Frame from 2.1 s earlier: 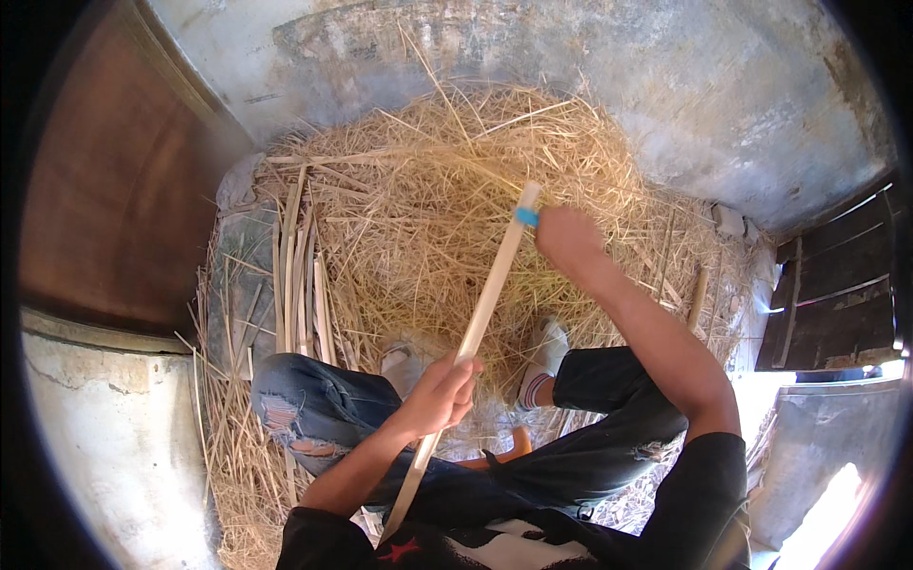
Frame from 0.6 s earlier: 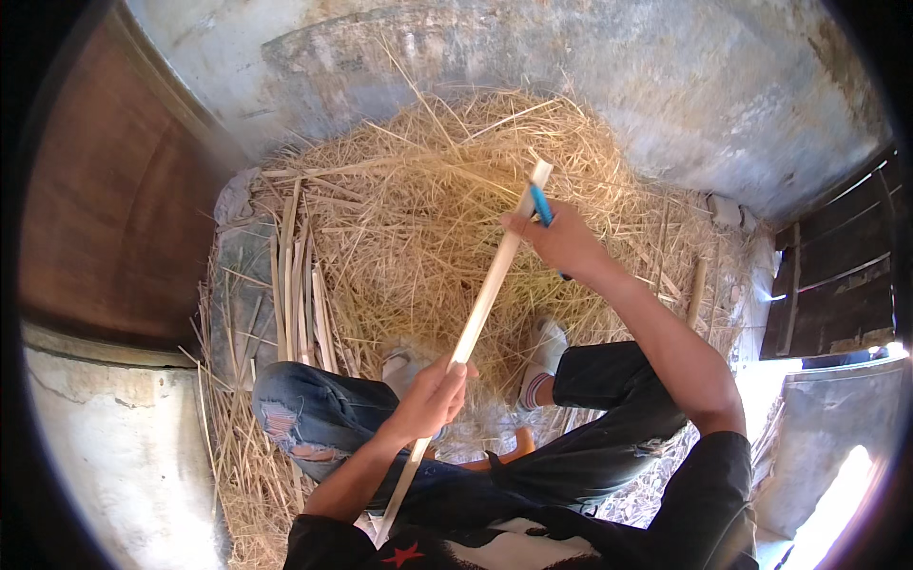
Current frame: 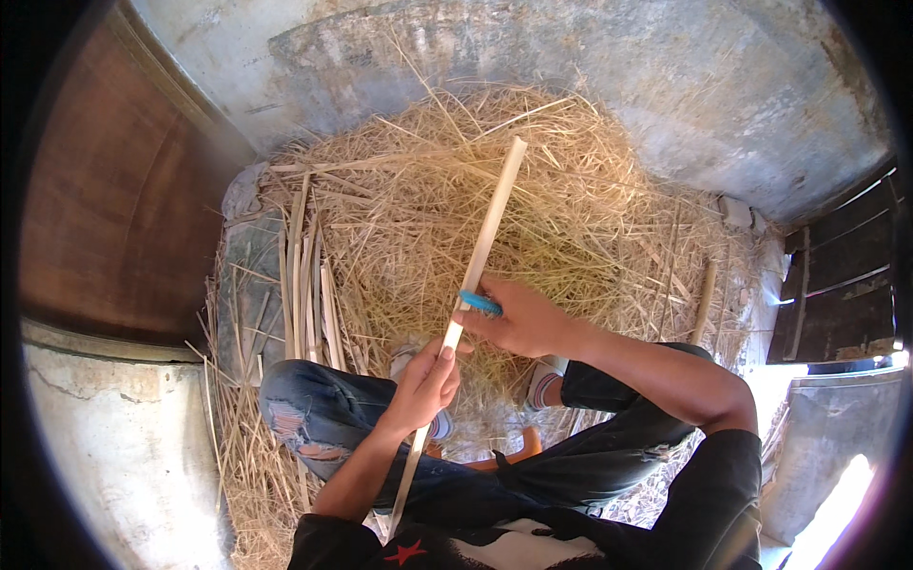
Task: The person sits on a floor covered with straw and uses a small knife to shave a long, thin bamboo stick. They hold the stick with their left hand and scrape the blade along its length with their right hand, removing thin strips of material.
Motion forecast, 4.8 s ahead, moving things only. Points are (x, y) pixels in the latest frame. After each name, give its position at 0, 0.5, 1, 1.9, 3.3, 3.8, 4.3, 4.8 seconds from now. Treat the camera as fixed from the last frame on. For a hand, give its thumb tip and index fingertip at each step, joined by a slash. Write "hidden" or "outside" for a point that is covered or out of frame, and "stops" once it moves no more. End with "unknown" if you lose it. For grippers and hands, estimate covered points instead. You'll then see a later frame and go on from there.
long flat bamboo strip: (454, 333) (458, 341) (450, 335) (448, 325) (471, 313) (488, 310) (481, 302) (480, 296)
blue utility knife: (489, 306) (514, 265) (490, 271) (477, 289) (527, 253) (560, 205) (537, 230) (543, 207)
left hand: (449, 349)/(469, 351) (449, 350)/(475, 350) (451, 349)/(468, 347) (470, 376)/(459, 357) (471, 377)/(481, 338) (469, 373)/(481, 331) (461, 372)/(476, 330) (460, 365)/(473, 323)
right hand: (460, 314)/(473, 302) (495, 265)/(504, 272) (475, 272)/(494, 286) (463, 297)/(477, 304) (487, 241)/(498, 260) (541, 206)/(557, 225) (520, 227)/(540, 247) (525, 206)/(536, 224)

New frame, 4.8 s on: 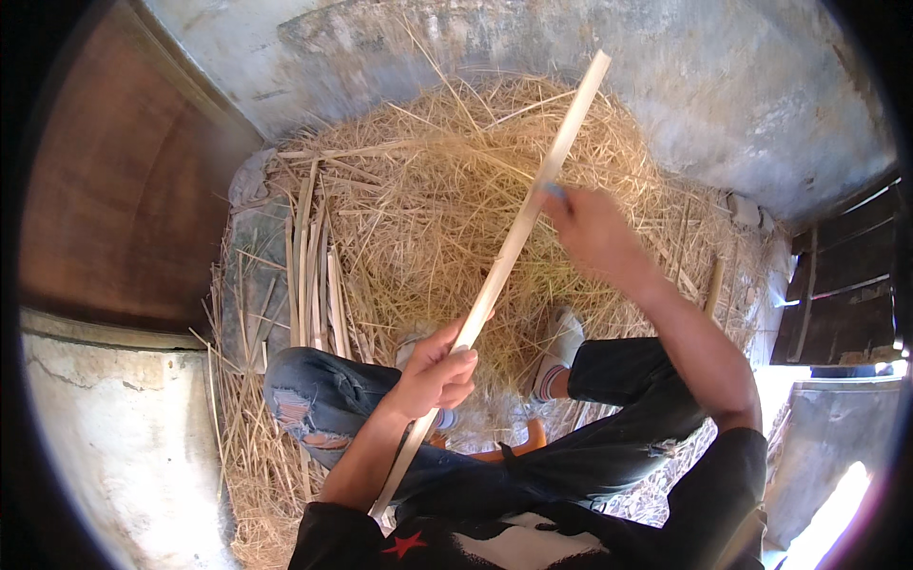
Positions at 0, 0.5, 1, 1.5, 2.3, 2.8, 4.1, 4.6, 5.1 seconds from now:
long flat bamboo strip: (494, 285) (488, 280) (484, 281) (480, 276) (472, 279) (468, 275) (488, 275) (446, 282) (472, 294)
blue utility knife: (559, 197) (539, 211) (517, 251) (493, 292) (483, 294) (479, 290) (536, 249) (483, 306) (526, 221)
left hand: (472, 355)/(486, 312) (468, 353)/(481, 311) (467, 353)/(481, 310) (464, 343)/(475, 301) (465, 342)/(472, 300) (468, 367)/(468, 287) (480, 347)/(470, 292) (456, 327)/(444, 283) (467, 355)/(458, 302)
right hand: (542, 195)/(552, 213) (522, 214)/(540, 235) (507, 252)/(522, 261) (488, 279)/(504, 282) (480, 291)/(493, 294) (469, 296)/(482, 299) (492, 243)/(497, 253) (474, 318)/(493, 308) (501, 237)/(522, 249)

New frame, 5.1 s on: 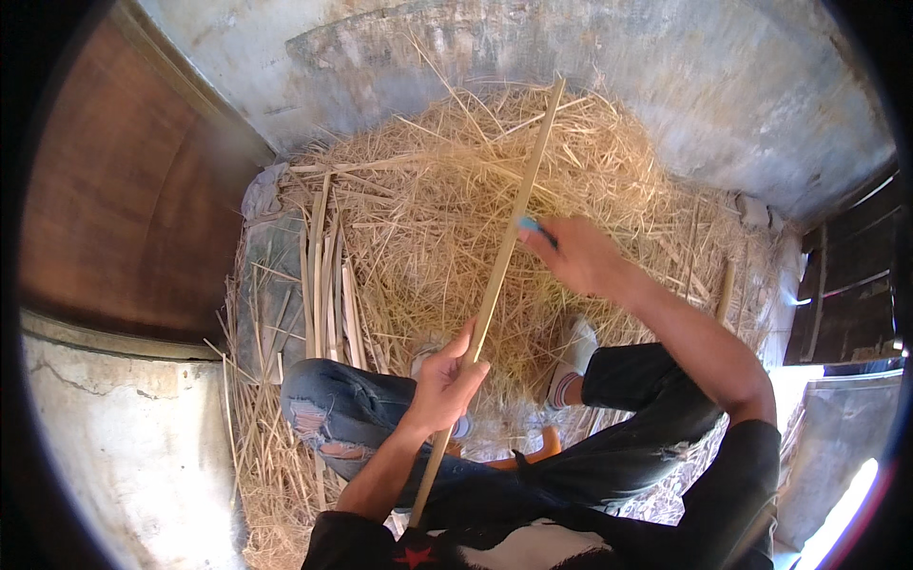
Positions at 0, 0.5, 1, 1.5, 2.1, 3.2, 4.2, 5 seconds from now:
long flat bamboo strip: (488, 304) (485, 299) (547, 307) (561, 324) (544, 319) (477, 315) (479, 303) (486, 325)
blue utility knife: (539, 231) (525, 263) (630, 218) (713, 183) (673, 189) (507, 307) (506, 331) (517, 288)
left hand: (483, 362)/(474, 311) (478, 360)/(469, 313) (494, 402)/(498, 350) (512, 410)/(520, 359) (506, 385)/(515, 343) (472, 366)/(466, 325) (463, 348)/(480, 319) (475, 359)/(490, 331)
right hand: (515, 247)/(535, 259) (510, 277)/(526, 275) (668, 134)/(669, 146) (704, 147)/(688, 146) (645, 160)/(634, 176) (502, 313)/(523, 312) (497, 342)/(513, 327) (509, 295)/(524, 289)

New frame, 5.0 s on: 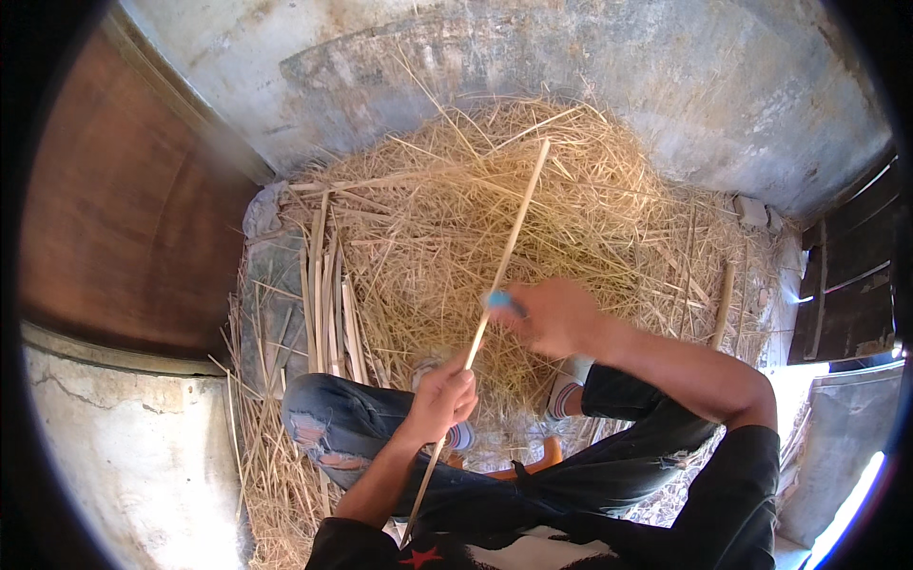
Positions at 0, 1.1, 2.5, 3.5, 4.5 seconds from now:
long flat bamboo strip: (478, 339) (515, 327) (509, 304) (492, 302) (479, 293)
blue utility knife: (506, 302) (580, 225) (570, 228) (538, 245) (488, 329)
left hand: (467, 373)/(482, 345) (491, 388)/(506, 351) (480, 396)/(486, 340) (472, 389)/(476, 336) (469, 381)/(469, 326)
right hand: (497, 310)/(514, 303) (547, 230)/(560, 234) (549, 226)/(587, 263) (515, 256)/(543, 288) (476, 340)/(500, 345)

